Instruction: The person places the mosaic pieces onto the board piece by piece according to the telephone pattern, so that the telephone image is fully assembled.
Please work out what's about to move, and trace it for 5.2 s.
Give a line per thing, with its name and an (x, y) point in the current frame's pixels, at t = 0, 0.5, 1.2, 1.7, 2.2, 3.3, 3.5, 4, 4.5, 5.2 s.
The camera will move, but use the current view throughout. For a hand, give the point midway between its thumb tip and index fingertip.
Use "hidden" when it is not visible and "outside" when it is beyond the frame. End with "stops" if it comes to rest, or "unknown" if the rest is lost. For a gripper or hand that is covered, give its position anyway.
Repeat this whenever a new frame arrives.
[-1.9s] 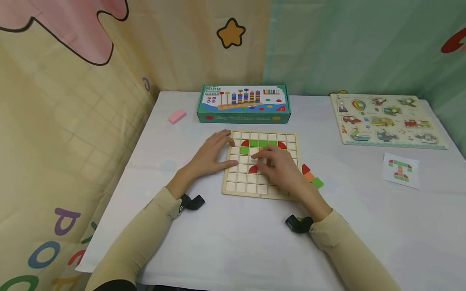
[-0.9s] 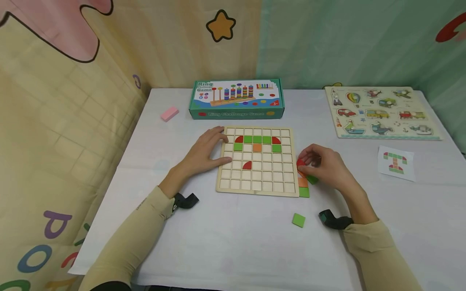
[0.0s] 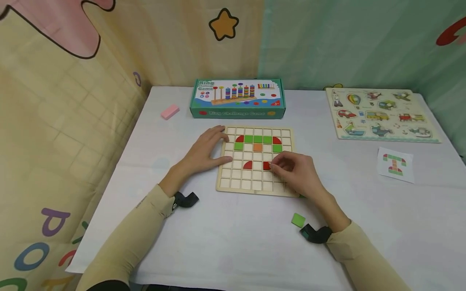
orange square tile: hidden hidden (303, 171) (300, 163) hidden (257, 165) stops
right hand: (271, 165) (284, 162) (300, 171) (296, 165) unknown

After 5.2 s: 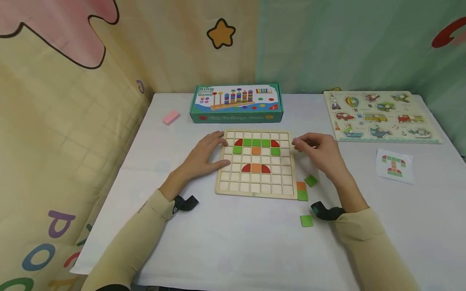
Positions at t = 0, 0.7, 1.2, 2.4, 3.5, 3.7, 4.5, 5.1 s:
green square tile: (311, 180) (309, 178) (310, 173) (266, 178) stops
orange square tile: (301, 186) (301, 186) (301, 186) hidden (301, 187) (302, 187) (274, 153) (259, 155)
right hand: (293, 143) (306, 181) (306, 175) (265, 177) (300, 186) (299, 188) (272, 151) (260, 153)

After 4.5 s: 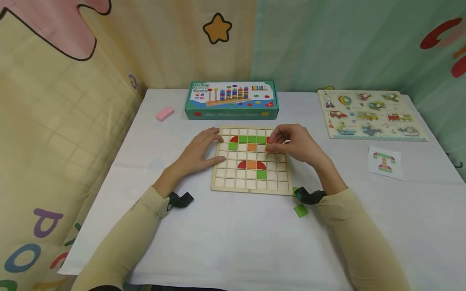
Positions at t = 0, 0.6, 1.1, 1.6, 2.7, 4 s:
orange square tile: (270, 150) (255, 152) (252, 156) stops
green square tile: (296, 192) (296, 192) (296, 192) (296, 192) (296, 189) (252, 172)
right hand: (268, 147) (256, 149) (254, 155) (279, 166) (296, 187) (253, 169)

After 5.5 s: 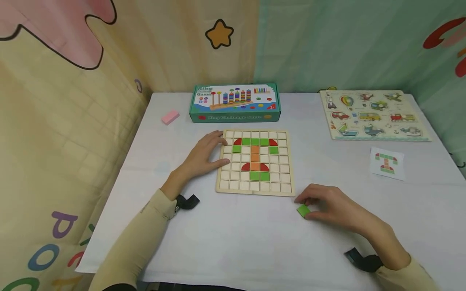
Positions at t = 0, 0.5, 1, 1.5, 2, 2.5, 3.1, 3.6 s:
green square tile: (304, 211) (288, 203) (246, 174) stops
right hand: (300, 214) (284, 208) (243, 176) (240, 177) (240, 177) (255, 154) (257, 158) (271, 147)

